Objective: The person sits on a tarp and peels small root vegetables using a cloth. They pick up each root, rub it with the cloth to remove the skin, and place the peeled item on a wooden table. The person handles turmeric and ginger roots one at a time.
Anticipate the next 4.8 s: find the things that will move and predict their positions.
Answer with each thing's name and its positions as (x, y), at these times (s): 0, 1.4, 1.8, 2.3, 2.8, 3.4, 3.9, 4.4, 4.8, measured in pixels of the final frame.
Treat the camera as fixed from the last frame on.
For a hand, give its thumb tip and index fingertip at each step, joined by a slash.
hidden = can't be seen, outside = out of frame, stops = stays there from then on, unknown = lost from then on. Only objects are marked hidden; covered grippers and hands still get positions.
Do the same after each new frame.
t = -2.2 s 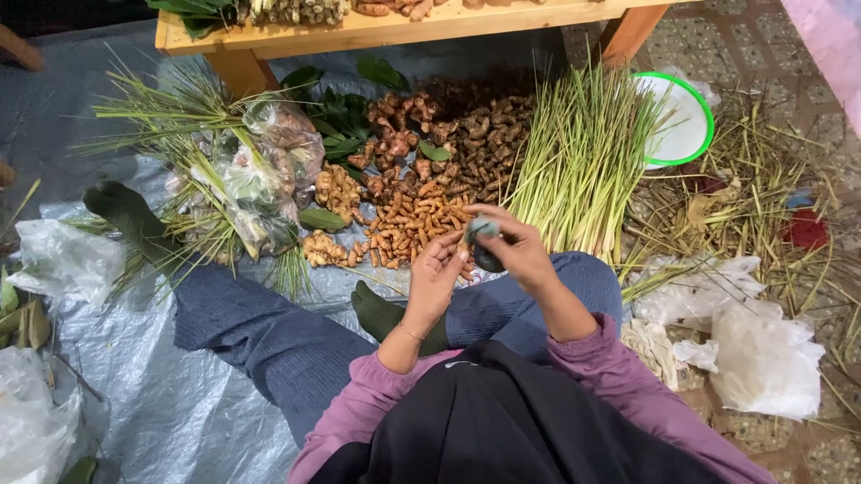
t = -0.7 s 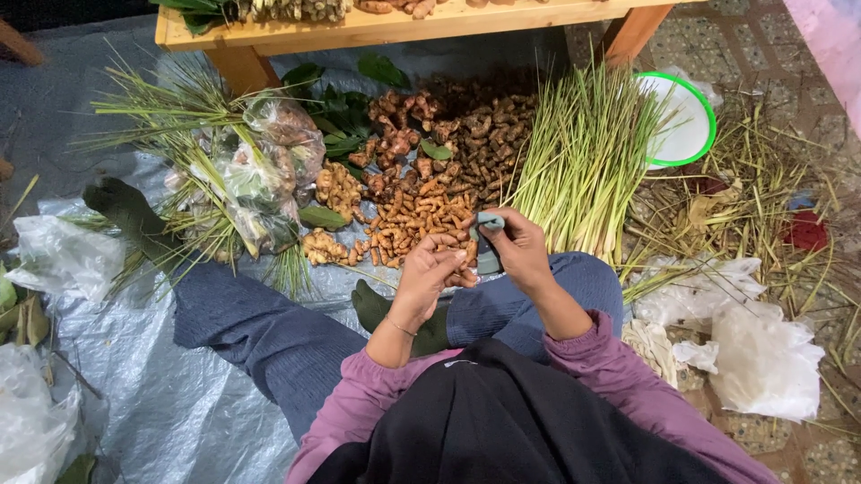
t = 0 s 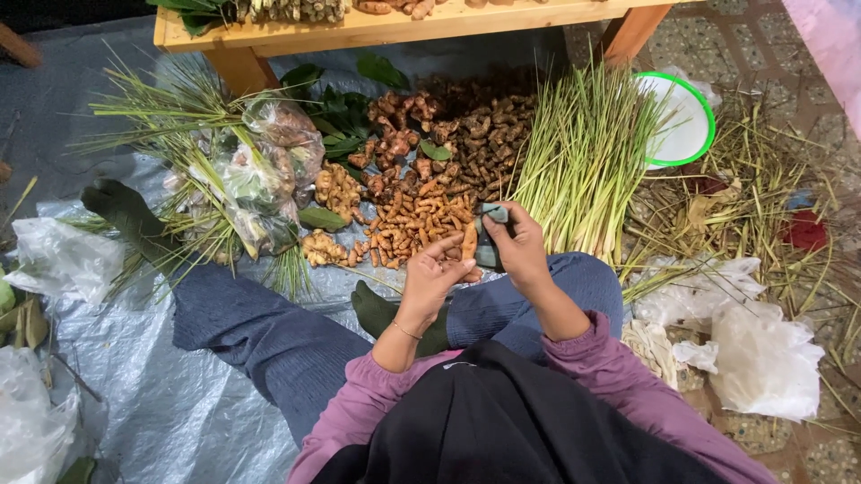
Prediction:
blue-grey cloth: (491, 231) (469, 246) (491, 236) (478, 237) (478, 228) (473, 234) (484, 236) (465, 241) (476, 219)
turmeric root: (470, 243) (451, 253) (467, 248) (461, 245) (460, 231) (461, 232) (467, 230) (437, 233) (448, 227)
left hand: (474, 262)/(463, 235) (460, 256)/(452, 245) (467, 259)/(461, 251) (464, 254)/(455, 246) (454, 244)/(456, 242) (447, 242)/(450, 252) (458, 251)/(461, 249) (449, 232)/(442, 218) (458, 232)/(457, 222)
right hand: (488, 218)/(487, 209) (456, 245)/(450, 233) (478, 218)/(476, 209) (467, 233)/(461, 219) (479, 212)/(457, 211) (468, 223)/(455, 235) (453, 226)/(455, 233) (452, 257)/(449, 239) (461, 220)/(459, 229)

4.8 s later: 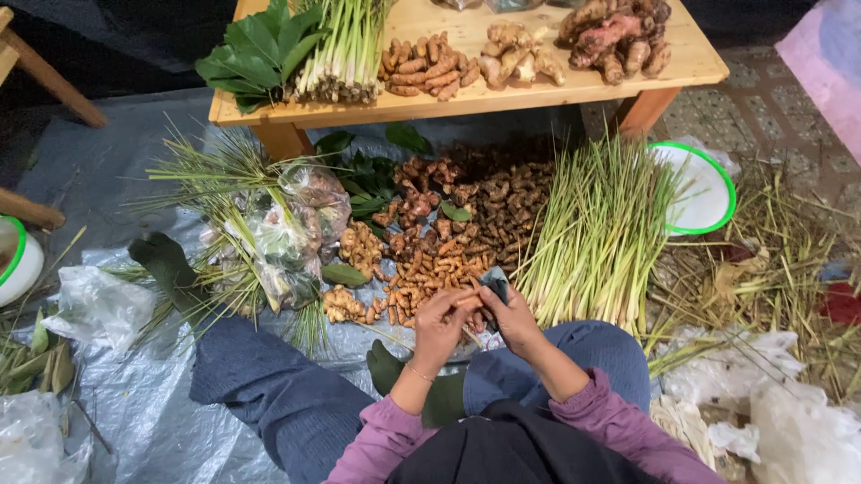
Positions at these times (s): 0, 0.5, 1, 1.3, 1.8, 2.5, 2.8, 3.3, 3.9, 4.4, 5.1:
turmeric root: (465, 296) (443, 225) (404, 41) (405, 44) (396, 48) hidden hidden hidden hidden hidden hidden
left hand: (476, 302)/(475, 292) (442, 228)/(449, 223) (411, 44)/(408, 40) (412, 54)/(416, 45) (431, 246)/(432, 234) (446, 334)/(424, 312) (457, 326)/(433, 310) (408, 301)/(404, 291) (430, 310)/(410, 283) (433, 296)/(431, 276) (460, 321)/(457, 308)
right hand: (479, 287)/(477, 296) (490, 266)/(487, 286) (473, 278)/(471, 282) (473, 275)/(473, 277) (476, 277)/(481, 284) (479, 297)/(486, 285) (473, 299)/(480, 288) (487, 287)/(490, 277) (482, 298)/(485, 289) (495, 295)/(497, 289) (484, 295)/(494, 286)

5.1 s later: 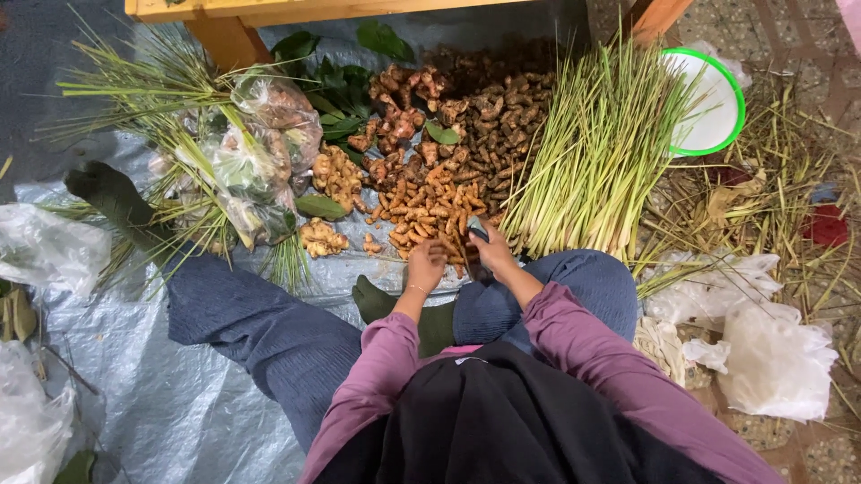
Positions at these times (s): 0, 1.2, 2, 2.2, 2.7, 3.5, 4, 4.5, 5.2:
blue-grey cloth: (478, 233) (463, 223) (484, 219) (463, 233) (463, 222) (482, 220) (482, 240) (494, 231) (454, 254)
turmeric root: hidden (440, 250) (432, 227) (442, 240) (453, 246) (464, 248) (454, 239) (452, 229) (445, 238)
left hand: (445, 255)/(441, 242) (444, 255)/(444, 242) (427, 225)/(426, 220) (435, 233)/(440, 228) (454, 245)/(456, 231) (468, 262)/(458, 234) (446, 250)/(446, 232) (441, 247)/(441, 230) (450, 253)/(443, 228)
right hand: (470, 230)/(480, 220) (450, 226)/(459, 224) (478, 207)/(466, 209) (448, 226)/(440, 236) (452, 219)/(448, 210) (470, 217)/(476, 198) (466, 232)/(466, 220) (490, 219)/(492, 206) (450, 269)/(458, 256)

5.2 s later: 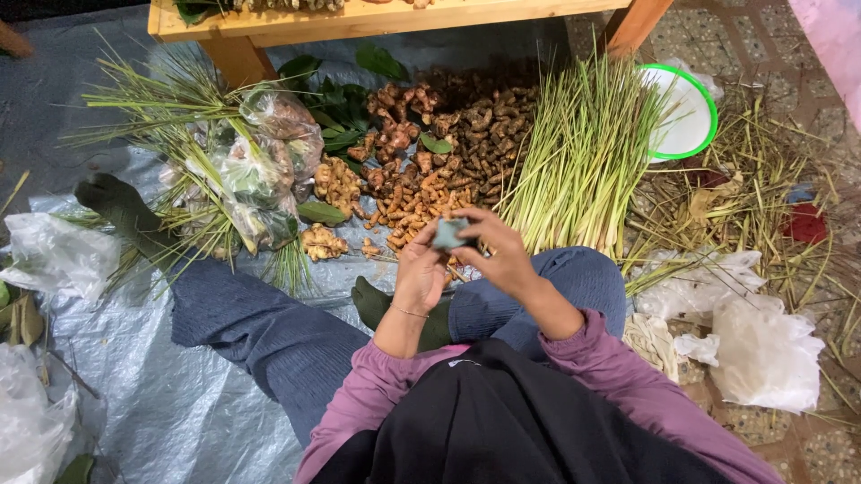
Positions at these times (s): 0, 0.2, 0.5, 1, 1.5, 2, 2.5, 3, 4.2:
blue-grey cloth: (452, 235) (452, 239) (476, 209) (466, 228) (475, 219) (478, 221) (475, 248) (474, 229) (495, 212)
turmeric root: (444, 226) (448, 223) (462, 240) (457, 247) (455, 234) (459, 230) (461, 229) (451, 236) (463, 240)
left hand: (448, 239)/(441, 218) (451, 241)/(445, 220) (460, 248)/(458, 226) (456, 245)/(449, 218) (455, 244)/(450, 220) (458, 246)/(454, 220) (458, 245)/(456, 222) (450, 243)/(448, 223) (459, 252)/(456, 228)
right hand: (449, 250)/(456, 236) (454, 243)/(458, 240) (473, 211)/(487, 192) (463, 233)/(467, 221) (473, 222)/(479, 216) (473, 221)/(476, 207) (464, 257)/(470, 220) (459, 237)/(470, 213) (479, 220)/(488, 199)

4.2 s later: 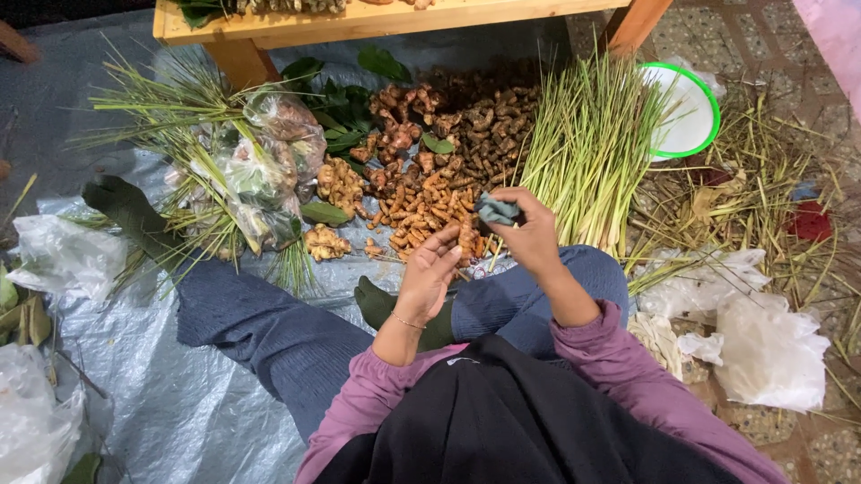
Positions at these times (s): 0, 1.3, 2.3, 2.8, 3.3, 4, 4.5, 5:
blue-grey cloth: (496, 211) (506, 224) (489, 240) (486, 242) (498, 238) (483, 245) (497, 236) (505, 229)
left hand: (461, 251)/(458, 228) (459, 247)/(453, 230) (451, 247)/(446, 240) (456, 249)/(454, 241) (460, 246)/(457, 229) (460, 250)/(458, 235) (464, 254)/(460, 241) (461, 252)/(462, 242)
right hand: (481, 219)/(490, 199) (490, 227)/(506, 210) (467, 245)/(487, 229) (470, 250)/(485, 231) (482, 240)/(501, 229) (469, 256)/(483, 236) (473, 247)/(491, 230) (481, 236)/(496, 218)

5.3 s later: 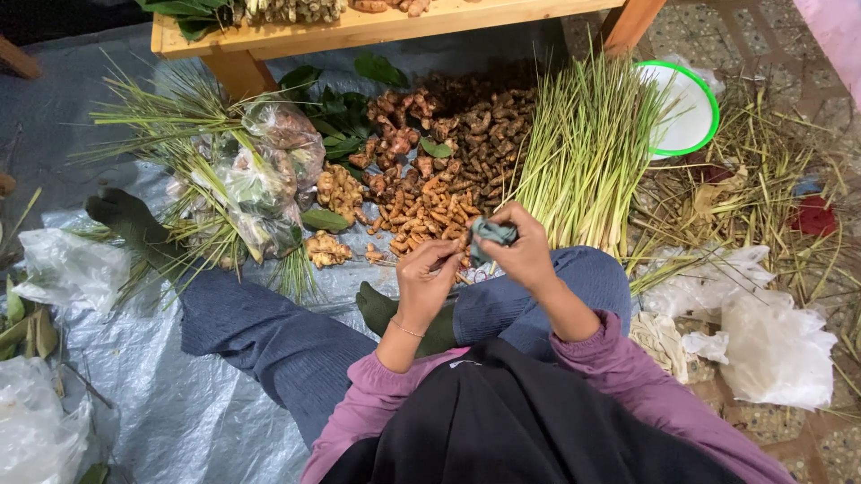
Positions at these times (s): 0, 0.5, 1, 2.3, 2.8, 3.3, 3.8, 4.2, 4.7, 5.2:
blue-grey cloth: (491, 237) (487, 243) (508, 232) (505, 230) (506, 225) (505, 228) (507, 229) (492, 241) (507, 226) (497, 236)
right hand: (478, 242)/(490, 225) (474, 250)/(489, 231) (494, 232)/(512, 221) (482, 232)/(502, 220) (488, 227)/(508, 217) (488, 229)/(505, 219) (489, 228)/(505, 218) (471, 251)/(486, 231) (487, 230)/(504, 218) (483, 238)/(502, 225)

